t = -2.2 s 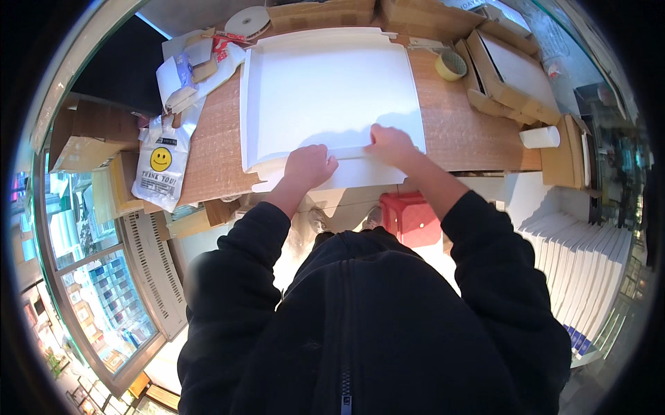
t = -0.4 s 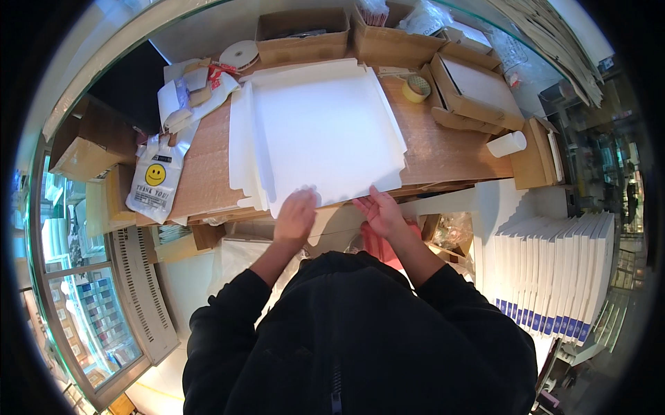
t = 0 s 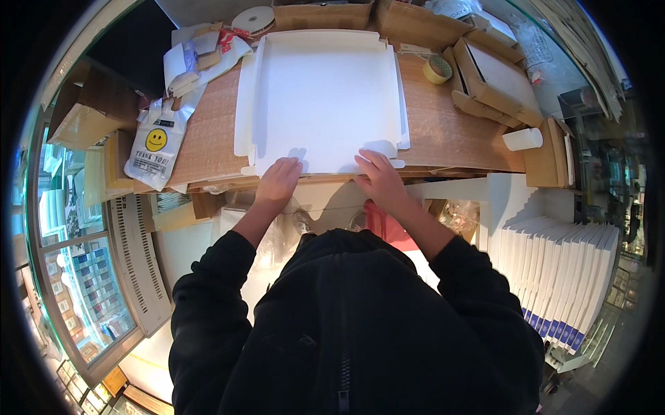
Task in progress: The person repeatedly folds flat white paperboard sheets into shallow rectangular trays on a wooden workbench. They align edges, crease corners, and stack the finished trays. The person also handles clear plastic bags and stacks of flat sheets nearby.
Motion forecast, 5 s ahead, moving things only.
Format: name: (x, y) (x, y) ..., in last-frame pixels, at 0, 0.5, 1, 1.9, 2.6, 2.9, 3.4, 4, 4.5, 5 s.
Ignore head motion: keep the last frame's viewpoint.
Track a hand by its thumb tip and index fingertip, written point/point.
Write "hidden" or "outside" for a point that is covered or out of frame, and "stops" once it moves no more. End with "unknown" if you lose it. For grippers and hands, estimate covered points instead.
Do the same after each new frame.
left hand: (294, 177)/(300, 165) (300, 153)/(303, 146) (303, 163)/(303, 161) (310, 148)/(303, 152) (318, 152)/(312, 137) (334, 153)/(331, 140) (322, 157)/(322, 149) (265, 168)/(258, 151) (231, 149)/(241, 144) (261, 181)/(262, 173)
right hand: (359, 178)/(359, 161) (360, 143)/(365, 133) (334, 162)/(336, 158) (333, 143)/(343, 151) (413, 141)/(410, 139) (398, 153)/(395, 144) (387, 157)/(384, 157) (412, 169)/(412, 163) (416, 168)/(420, 163) (413, 161)/(415, 156)

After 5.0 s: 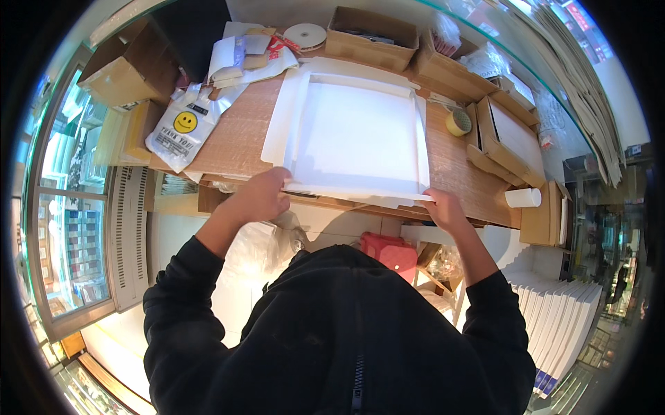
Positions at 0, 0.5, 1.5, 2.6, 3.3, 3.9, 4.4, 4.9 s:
white paperboard tray with blue logo: (356, 137) (355, 133) (356, 136) (374, 135) (344, 114) (341, 118) (364, 135) (355, 132)
left hand: (283, 190)/(285, 182) (290, 186)/(291, 186) (292, 190)/(291, 190) (330, 197)/(330, 188) (333, 190)/(333, 186) (332, 189)/(333, 186) (264, 150)/(262, 140) (320, 201)/(321, 203)
right hand: (421, 202)/(424, 198) (404, 200)/(404, 199) (401, 203)/(401, 201) (348, 195)/(346, 192) (350, 199)/(348, 192) (352, 207)/(358, 195) (424, 175)/(425, 171) (358, 220)/(353, 206)

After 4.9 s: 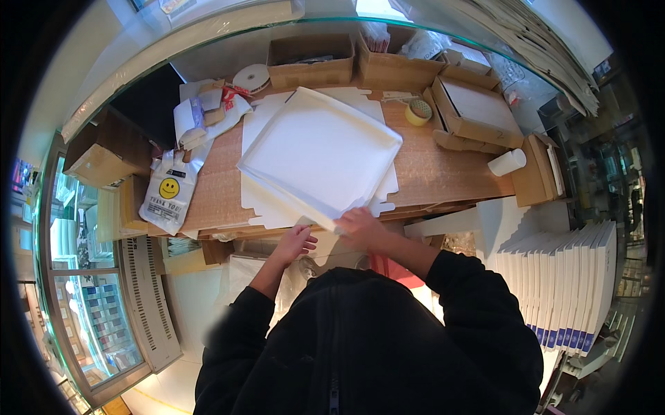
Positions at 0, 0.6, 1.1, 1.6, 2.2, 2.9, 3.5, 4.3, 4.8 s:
white paperboard tray with blue logo: (320, 156) (322, 159) (320, 163) (318, 164) (318, 164) (318, 163) (323, 162) (322, 163) (341, 157)
left hand: (307, 229)/(310, 230) (285, 213)/(280, 209) (266, 206)/(262, 201) (260, 223)/(268, 209) (260, 219)/(267, 209) (262, 220)/(265, 210) (271, 222)/(278, 217) (283, 224)/(278, 221) (330, 235)/(324, 229)
right hand: (347, 237)/(339, 225) (391, 168)/(394, 168) (384, 190)/(390, 187) (394, 198)/(387, 195) (395, 199)/(389, 196) (394, 203)/(389, 200) (388, 204)/(380, 204) (381, 210)/(385, 208) (348, 224)/(346, 220)

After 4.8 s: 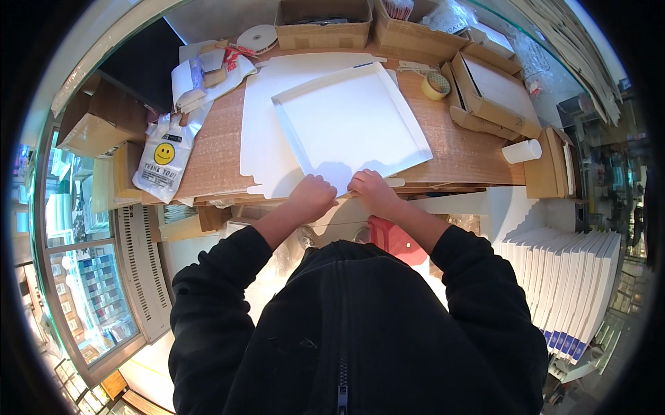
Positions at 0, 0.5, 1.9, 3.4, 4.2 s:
white paperboard tray with blue logo: (350, 124) (345, 130) (312, 119) (283, 134) hidden
left hand: (333, 206)/(328, 199) (319, 206)/(319, 204) (317, 180)/(316, 176) (262, 289)/(259, 298) (257, 263)/(255, 261)
right hand: (353, 195)/(351, 191) (352, 199)/(351, 197) (360, 193)/(352, 177) (288, 245)/(291, 242) (247, 227)/(247, 229)

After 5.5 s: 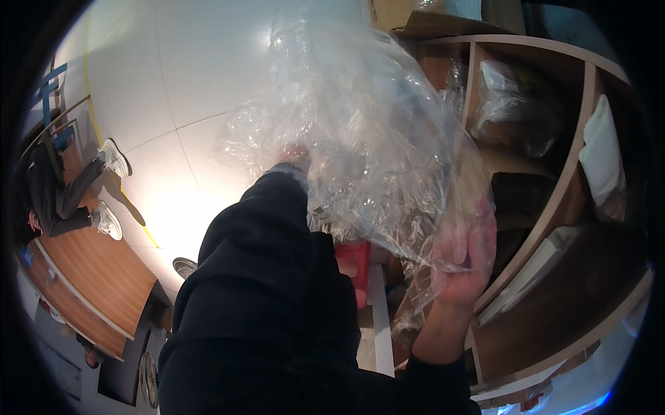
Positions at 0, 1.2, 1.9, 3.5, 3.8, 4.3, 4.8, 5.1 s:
white paperboard tray with blue logo: (522, 374) (522, 374) (522, 374) (522, 374) (521, 354) (517, 361) outside outside
large clear plastic bag: (359, 140) (341, 143) (343, 138) (375, 256) stops
square white board: hidden hidden hidden outside (528, 349) (521, 355) outside hidden
left hand: (314, 148)/(309, 142) (292, 146)/(292, 139) (298, 150)/(302, 149) outside (565, 311)/(574, 294) (556, 330)/(554, 313) outside outside
right hand: (477, 234)/(475, 194) (408, 221)/(410, 191) (399, 228)/(407, 197) (468, 414)/(478, 402) (483, 374)/(487, 364) (466, 377)/(466, 363) outside outside

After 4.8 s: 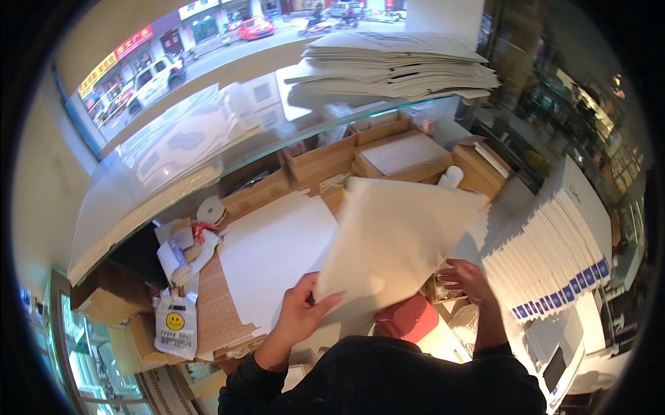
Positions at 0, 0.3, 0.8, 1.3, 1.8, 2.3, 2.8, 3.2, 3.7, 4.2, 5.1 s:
white paperboard tray with blue logo: (390, 241) (484, 254) (605, 204) (583, 200) stops
flat white paperboard sheet: (275, 254) (275, 254) (275, 254) (275, 254) (290, 263) (282, 259) (282, 258) (282, 258) stops
left hand: (333, 299)/(330, 278) (408, 295)/(424, 292) (349, 278)/(354, 261) (291, 312)/(289, 300) (297, 325)/(291, 308) (289, 309)/(285, 305) (294, 313)/(294, 308) (295, 312)/(294, 309) (286, 306)/(281, 308) (301, 294)/(297, 299) (310, 300)/(301, 285)
right hand: (457, 268)/(446, 264) (547, 286)/(524, 271) (615, 236)/(604, 230) (600, 241)/(581, 249) (344, 304)/(332, 288) (338, 285)/(335, 279) (324, 295)/(321, 290) (315, 302)/(316, 298) (330, 288)/(330, 286) (308, 289)/(315, 288) (364, 230)/(359, 235)

